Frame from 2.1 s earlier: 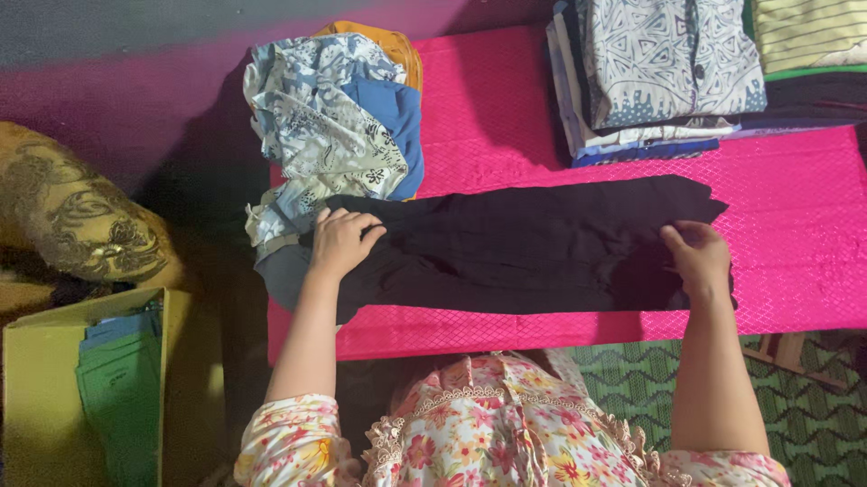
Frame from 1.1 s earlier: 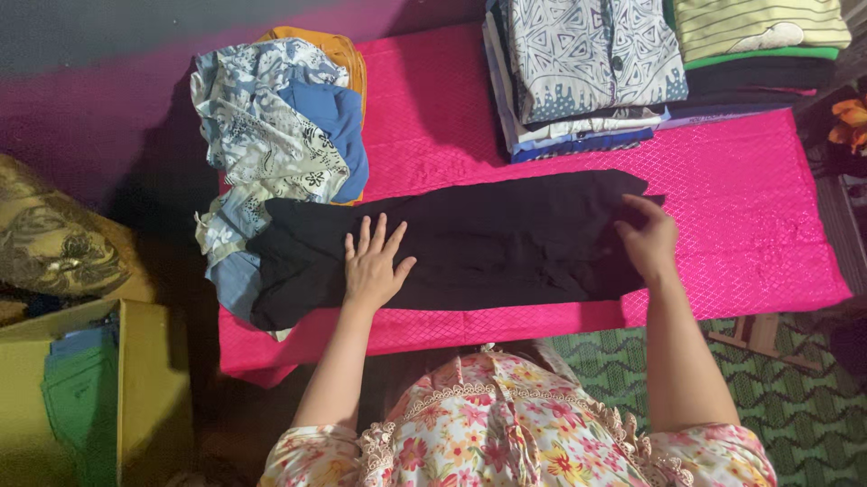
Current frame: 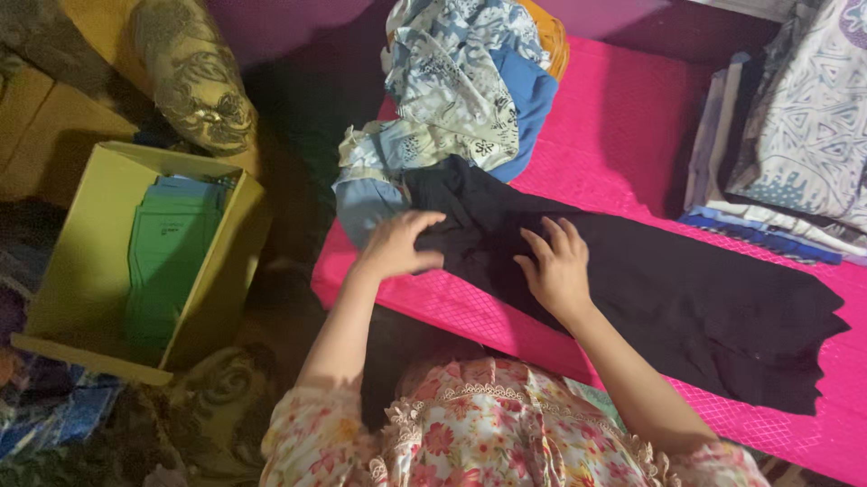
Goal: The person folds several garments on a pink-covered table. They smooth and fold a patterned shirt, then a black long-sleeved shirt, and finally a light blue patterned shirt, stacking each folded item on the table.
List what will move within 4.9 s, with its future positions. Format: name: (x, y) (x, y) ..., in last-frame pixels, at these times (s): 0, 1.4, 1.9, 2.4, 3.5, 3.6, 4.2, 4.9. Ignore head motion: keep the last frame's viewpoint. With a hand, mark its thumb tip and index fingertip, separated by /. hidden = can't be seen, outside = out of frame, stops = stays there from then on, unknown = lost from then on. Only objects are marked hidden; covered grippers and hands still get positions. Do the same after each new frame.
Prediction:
black collared shirt: (616, 287) (611, 284) (620, 285) (614, 284) (580, 267) (580, 265) (589, 272) (586, 274)
left hand: (434, 250)/(435, 215) (421, 249)/(427, 210) (394, 246)/(409, 244) (455, 175)/(454, 156) (618, 306)/(631, 269) (635, 323)/(652, 282) (649, 267)/(647, 258) (672, 267)/(661, 216)
right hand: (516, 257)/(523, 227) (458, 262)/(460, 238) (476, 242)/(477, 231) (496, 193)/(506, 177) (740, 317)/(804, 320) (740, 314)/(789, 304) (713, 331)/(729, 290) (674, 359)/(684, 339)

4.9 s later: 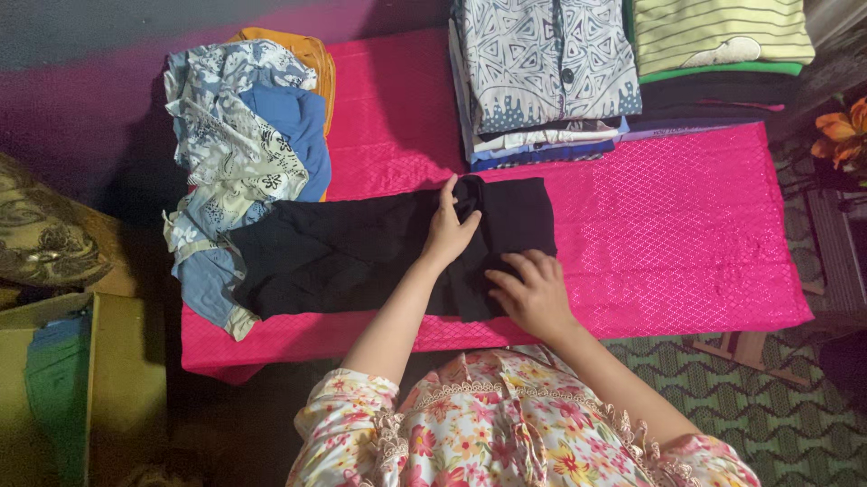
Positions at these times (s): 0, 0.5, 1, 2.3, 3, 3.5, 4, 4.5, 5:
black collared shirt: (400, 253) (399, 255) (397, 256) (431, 267) (528, 267) (513, 260) (394, 243) (395, 245) (404, 254)
left hand: (480, 212)/(451, 173) (494, 261)/(482, 236) (468, 231)/(434, 200) (318, 287)/(300, 269) (541, 271)/(558, 242) (459, 221)/(449, 209) (337, 265)/(325, 263) (336, 265)/(320, 254) (361, 205)/(364, 201)
right hand: (496, 294)/(490, 274) (527, 241)/(522, 221) (503, 321)/(491, 286) (349, 304)/(340, 263) (526, 294)/(510, 275) (532, 294)/(521, 296) (437, 243)/(438, 240) (461, 243)/(457, 235) (458, 224)/(457, 207)

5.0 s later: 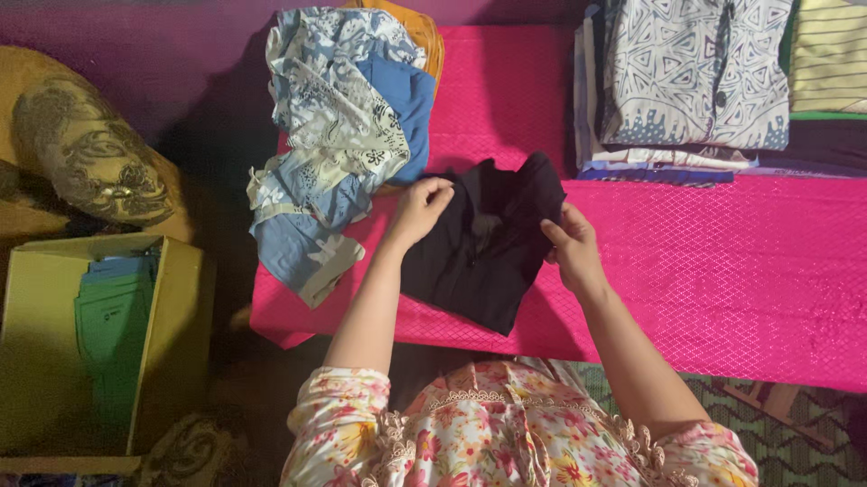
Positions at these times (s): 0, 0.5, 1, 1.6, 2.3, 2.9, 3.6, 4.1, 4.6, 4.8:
black collared shirt: (481, 243) (486, 232) (475, 230) (478, 236) (488, 240) (495, 246) (779, 49) (750, 33) (745, 28) (732, 41)
left hand: (447, 187)/(447, 183) (443, 190)/(437, 176) (519, 272)/(497, 223) (466, 236)/(465, 224) (444, 199)/(434, 184) (470, 227)/(467, 214) (702, 59)/(691, 31) (713, 19)/(657, 0) (740, 37)/outside (729, 50)/outside
right hand: (544, 222)/(544, 204) (550, 215)/(559, 199) (536, 258)/(546, 234) (527, 261)/(540, 258) (540, 268)/(551, 266) (519, 257)/(541, 238) (861, 76)/outside (828, 29)/outside (743, 20)/outside (731, 35)/outside

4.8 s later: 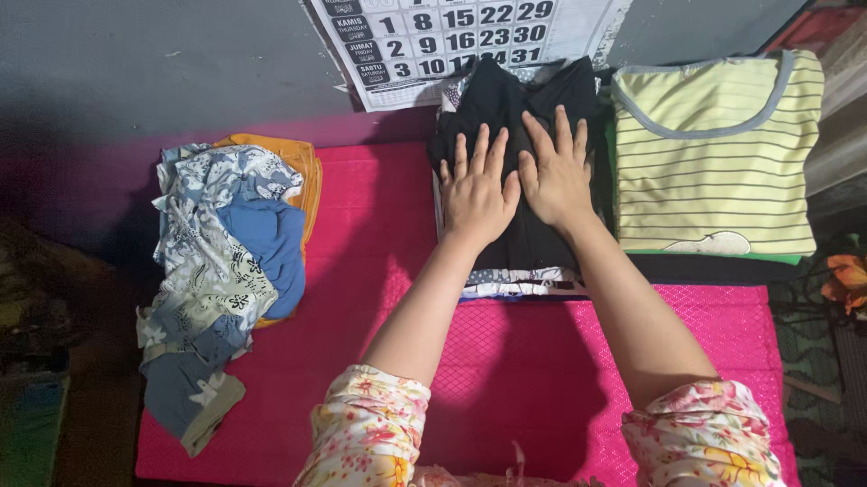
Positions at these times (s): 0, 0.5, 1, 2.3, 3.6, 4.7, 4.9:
black collared shirt: (519, 165) (494, 169) (422, 200) stops
light blue patterned shirt: (210, 277) (210, 277) (210, 277) (252, 300) (262, 337) (380, 288) (383, 308)
left hand: (514, 175)/(503, 129) (508, 166)/(492, 124) (276, 263)/(275, 248) (322, 399)/(344, 399) outside (214, 381)/(224, 377) (215, 410)/(234, 385)
right hand: (522, 158)/(527, 115) (520, 150)/(525, 106) (308, 269)/(298, 253) (352, 327)/(350, 297) (612, 332)/(609, 318) (555, 430)/(534, 400) (532, 453)/(534, 402)

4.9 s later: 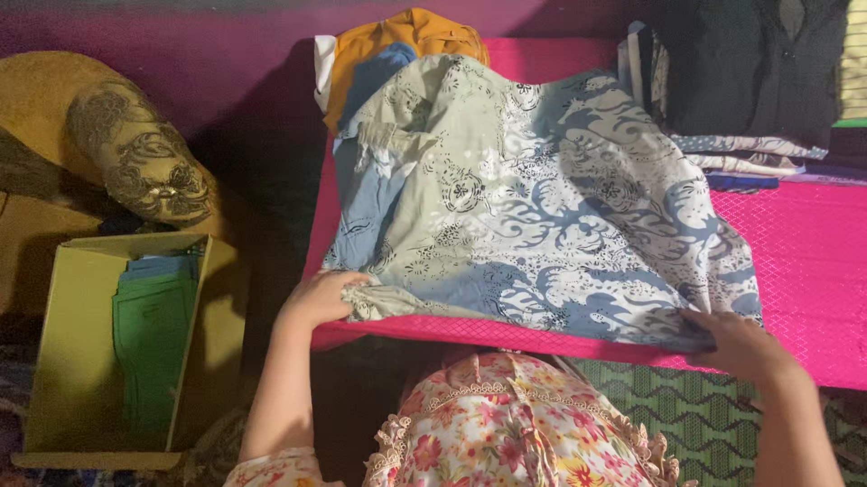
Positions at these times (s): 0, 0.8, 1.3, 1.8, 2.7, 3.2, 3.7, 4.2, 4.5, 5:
light blue patterned shirt: (528, 206) (527, 222) (514, 232) (524, 234) (535, 196) (539, 215) (554, 207) (569, 202) (583, 205) (591, 204)
left hand: (349, 297)/(364, 274) (355, 224)/(335, 173) (334, 170)/(328, 166) (387, 146)/(386, 146) (334, 28)/(323, 11) (394, 146)/(402, 119) (520, 128)/(535, 113) (605, 65)/(597, 47) (681, 101)/(681, 57) (720, 97)/(719, 75)
right hand: (679, 344)/(677, 301) (598, 167)/(590, 152) (588, 132)/(575, 112) (574, 137)/(577, 122) (854, 110)/(852, 120) (746, 173)/(752, 143) (720, 236)/(768, 225) (787, 279)/(798, 281) (786, 243)/(761, 231) (700, 235)/(686, 230)

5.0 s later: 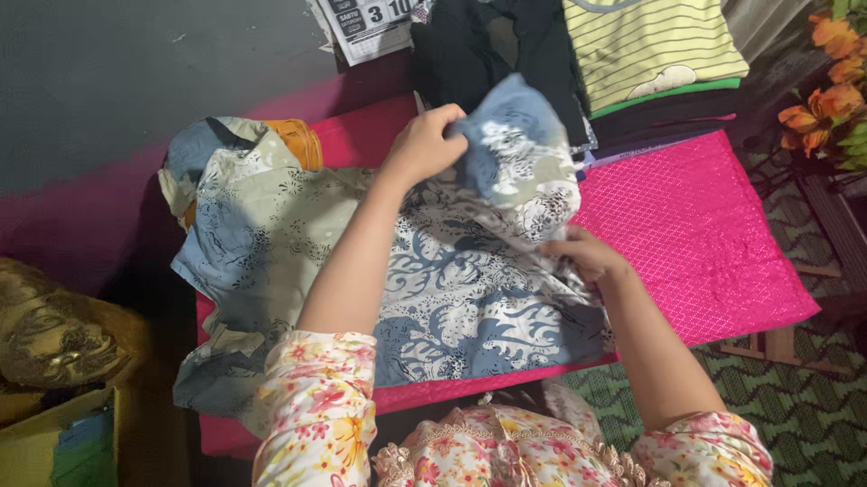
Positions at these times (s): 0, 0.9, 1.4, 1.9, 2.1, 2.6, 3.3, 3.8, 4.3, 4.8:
light blue patterned shirt: (420, 257) (431, 249) (423, 261) (403, 254) (416, 253) (376, 243) (409, 213) (405, 222) (406, 253) (403, 252)
left hand: (468, 142)/(466, 123) (442, 193)/(456, 158) (331, 315)/(311, 295) (207, 358)/(159, 357) (218, 373)/(188, 371) (94, 283)/(77, 263) (271, 339)/(262, 322) (190, 331)/(197, 329) (225, 345)/(226, 347) (259, 305)/(261, 297)
right hand: (543, 244)/(540, 239) (588, 275)/(615, 232) (577, 279)/(593, 250) (608, 294)/(646, 284) (610, 303)/(635, 301) (643, 264)/(616, 255) (602, 237)/(640, 224) (621, 239)/(647, 218) (629, 299)/(655, 270) (576, 263)/(565, 256)

